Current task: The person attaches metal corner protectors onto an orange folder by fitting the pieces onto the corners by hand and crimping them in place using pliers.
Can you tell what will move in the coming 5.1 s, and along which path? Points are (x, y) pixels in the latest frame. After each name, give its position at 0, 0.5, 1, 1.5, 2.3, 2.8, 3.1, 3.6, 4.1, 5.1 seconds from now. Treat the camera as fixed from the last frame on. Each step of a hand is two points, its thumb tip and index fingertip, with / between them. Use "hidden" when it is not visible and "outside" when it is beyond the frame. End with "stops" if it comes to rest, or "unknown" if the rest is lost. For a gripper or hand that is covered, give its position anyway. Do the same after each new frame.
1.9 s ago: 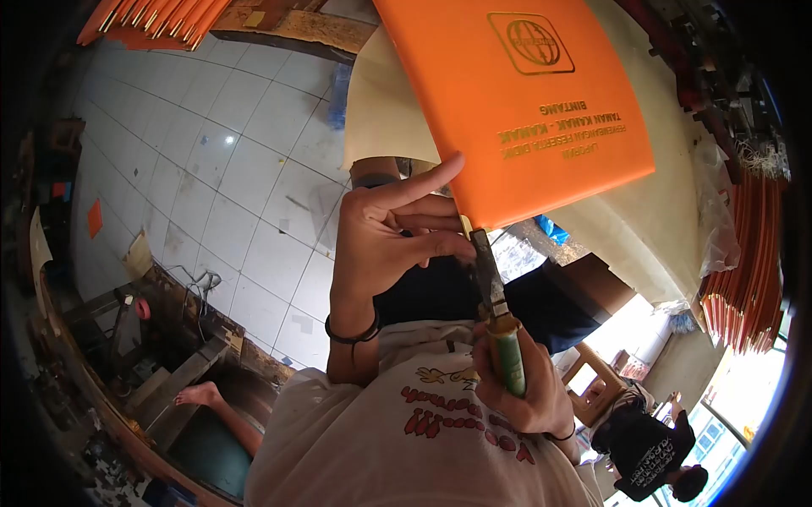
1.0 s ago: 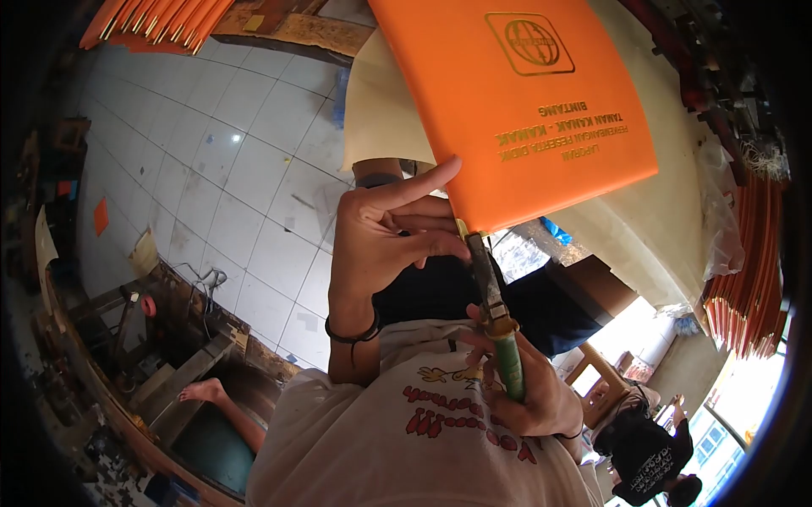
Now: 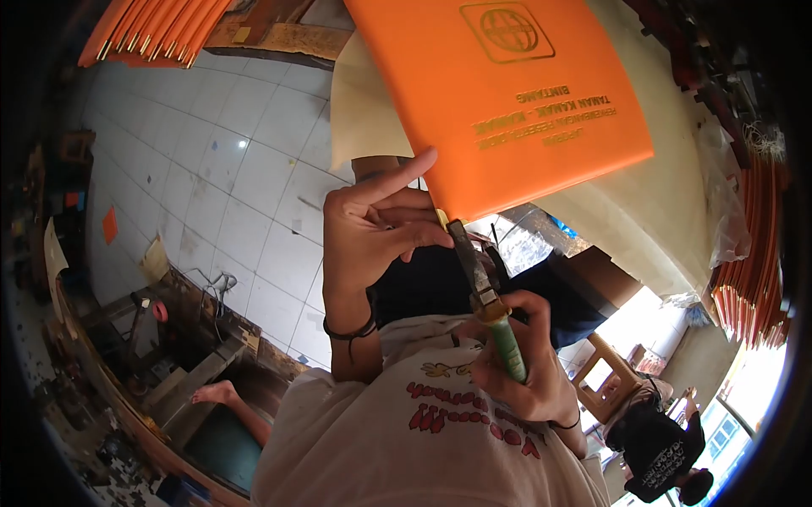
orange folder with gold lettering: (501, 82) (504, 76) (507, 76) (506, 76) (532, 48) (572, 48) (524, 46) (555, 57) (557, 49) (553, 56)
green and yellow pliers: (488, 304) (487, 307) (488, 303) (492, 298) (657, 276) (681, 180) (676, 179) (680, 187) stops
gold metal corner protector: (445, 221) (443, 224) (442, 225) (442, 222) (424, 202) (522, 214) (571, 223) (570, 228) (595, 220) (578, 221)
left hand: (440, 229)/(429, 147) (450, 245)/(425, 148) (455, 242)/(426, 149) (452, 237)/(426, 149) (455, 226)/(439, 168) (609, 264)/(623, 235) (314, 16)/outside (315, 23)/(309, 0) (321, 28)/(306, 7) (310, 29)/(305, 8)
right hand: (482, 371)/(484, 324) (490, 379)/(462, 316) (493, 367)/(477, 320) (479, 368)/(497, 334) (646, 341)/(655, 299) (683, 225)/(695, 206) (688, 217)/(705, 206) (593, 248)/(638, 213) (609, 240)/(646, 220) (603, 240)/(632, 229)

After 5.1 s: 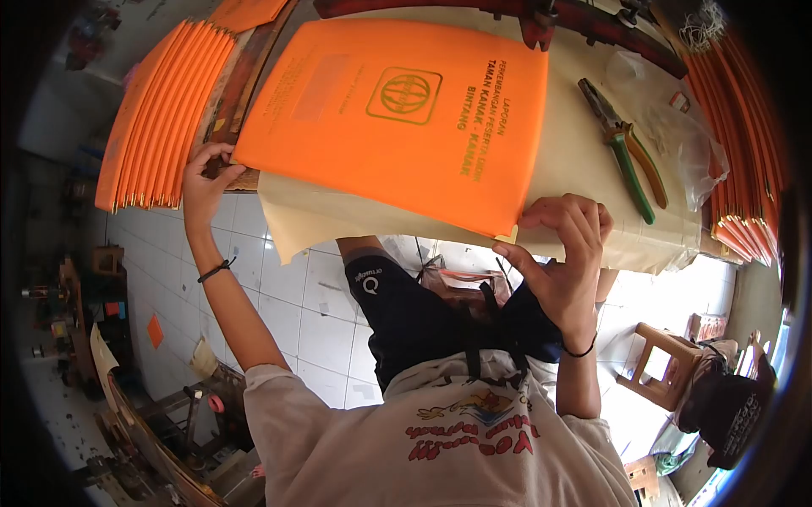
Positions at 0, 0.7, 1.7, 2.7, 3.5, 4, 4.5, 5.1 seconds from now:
orange folder with gold lettering: (393, 112) (397, 116) (391, 107) (375, 215) (345, 30) outside outside (309, 6)
gold metal corner protector: (509, 236) (505, 239) (507, 230) (528, 311) outside hidden outside outside
left hand: (243, 166)/(233, 151) (242, 166)/(233, 152) (243, 165)/(233, 148) (365, 289)/(322, 230) (93, 71)/(94, 64) (118, 42)/(138, 19) (113, 52)/(126, 33) (105, 61)/(116, 37)
right hand: (501, 250)/(528, 226) (498, 245)/(524, 223) (492, 247)/(518, 222) (515, 380)/(553, 372) (660, 4)/outside unknown

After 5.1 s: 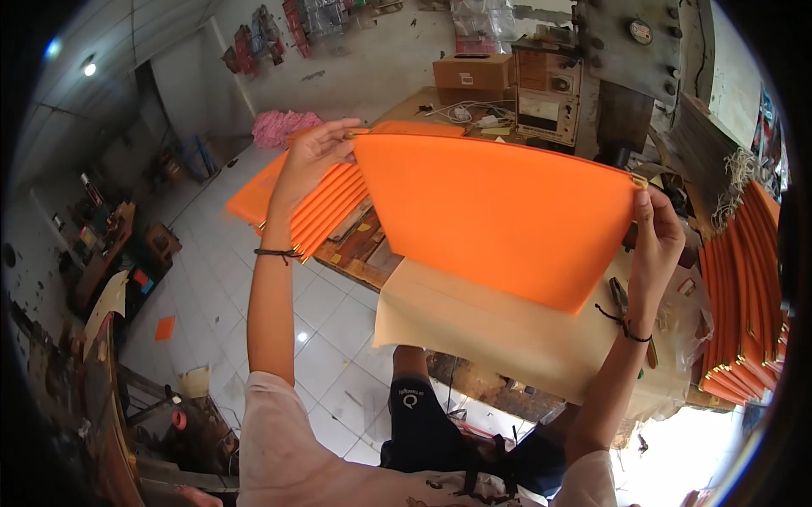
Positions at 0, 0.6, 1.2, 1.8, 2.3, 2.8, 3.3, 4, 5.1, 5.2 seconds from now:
orange folder with gold lettering: (488, 213) (477, 224) (469, 228) (482, 226) (483, 230) (480, 227) (485, 226) (506, 218) (519, 210) (511, 212)
gold metal corner protector: (639, 181) (652, 177) (658, 199) (666, 212) (669, 216) (665, 205) (665, 209) (660, 210) (630, 160) (630, 160)
left hand: (352, 140)/(360, 128) (348, 175)/(341, 148) (340, 190)/(332, 168) (341, 141)/(363, 138) (355, 144)/(363, 147) (345, 137)/(366, 145) (364, 153)/(376, 147) (356, 135)/(365, 139) (360, 200)/(386, 191) (400, 219)/(403, 205)
right hand: (642, 193)/(633, 184) (647, 200)/(657, 175) (651, 213)/(652, 196) (656, 222)/(658, 202) (658, 225)/(661, 202) (653, 219)/(653, 200) (657, 223)/(658, 203) (638, 237)/(655, 202) (606, 243)/(620, 228) (602, 245)/(613, 228)

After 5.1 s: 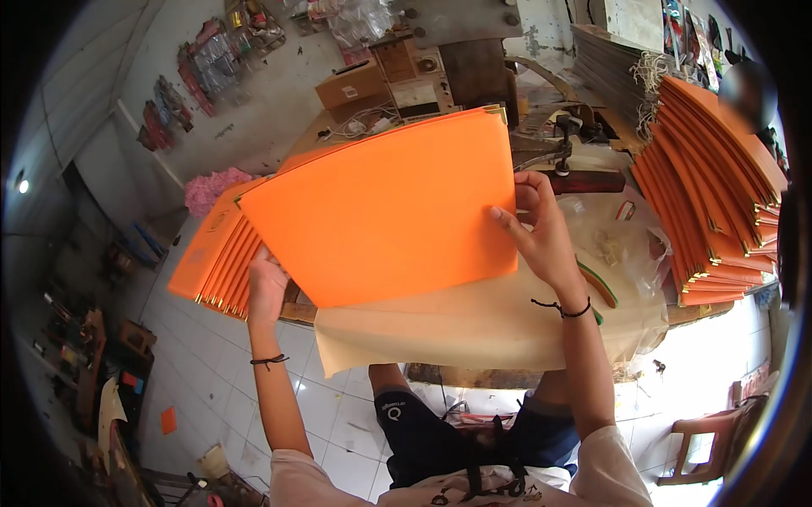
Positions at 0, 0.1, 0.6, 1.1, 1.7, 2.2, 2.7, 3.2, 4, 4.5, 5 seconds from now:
orange folder with gold lettering: (393, 209) (390, 214) (373, 298) (380, 375) (278, 366) (329, 359) (374, 362) (376, 318) (380, 299) (375, 301) (367, 301)
gold metal corner protector: (496, 113) (498, 112) (413, 119) (262, 289) (118, 281) (492, 231) (470, 438) (416, 407) (407, 382) (413, 364) (405, 369)
left hand: (257, 252)/(281, 234) (297, 256)/(301, 240) (332, 400)/(321, 372) (469, 470)/(465, 449) (407, 439)/(406, 425) (216, 366)/(202, 340) (374, 274)/(377, 255) (425, 238)/(411, 208) (447, 203)/(443, 192) (441, 199)/(429, 192) (450, 207)/(441, 193)
right hand: (494, 208)/(508, 186) (491, 211)/(502, 188) (472, 218)/(471, 188) (320, 277)/(323, 265) (193, 251)/(219, 244) (460, 359)/(447, 328) (393, 454)/(392, 440) (350, 398)/(348, 396) (352, 378)/(354, 374) (415, 369)/(420, 348) (404, 381)/(412, 355)

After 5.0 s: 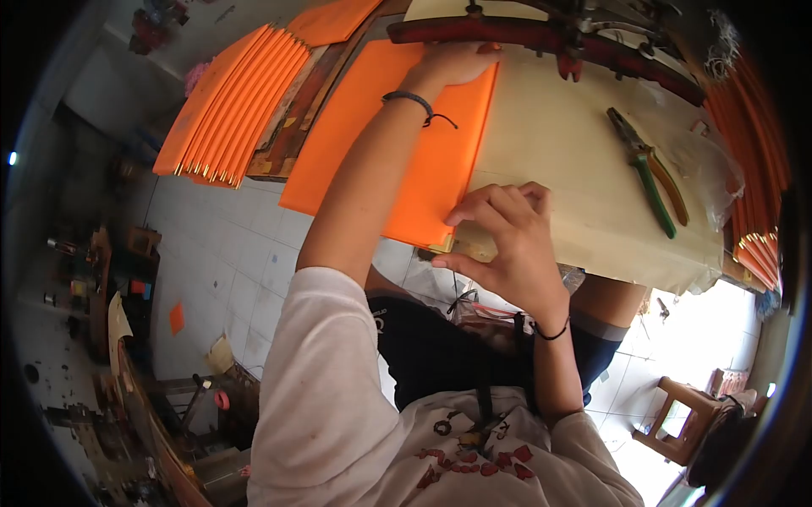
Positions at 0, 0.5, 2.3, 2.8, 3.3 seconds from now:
orange folder with gold lettering: (393, 150) (412, 131) hidden hidden (419, 162)
gold metal corner protector: (443, 245) hidden (479, 221) stops
left hand: (505, 56)/(492, 42) (493, 48)/(468, 17) unknown
right hand: (443, 261)/(459, 225) (476, 233)/(481, 221) unknown

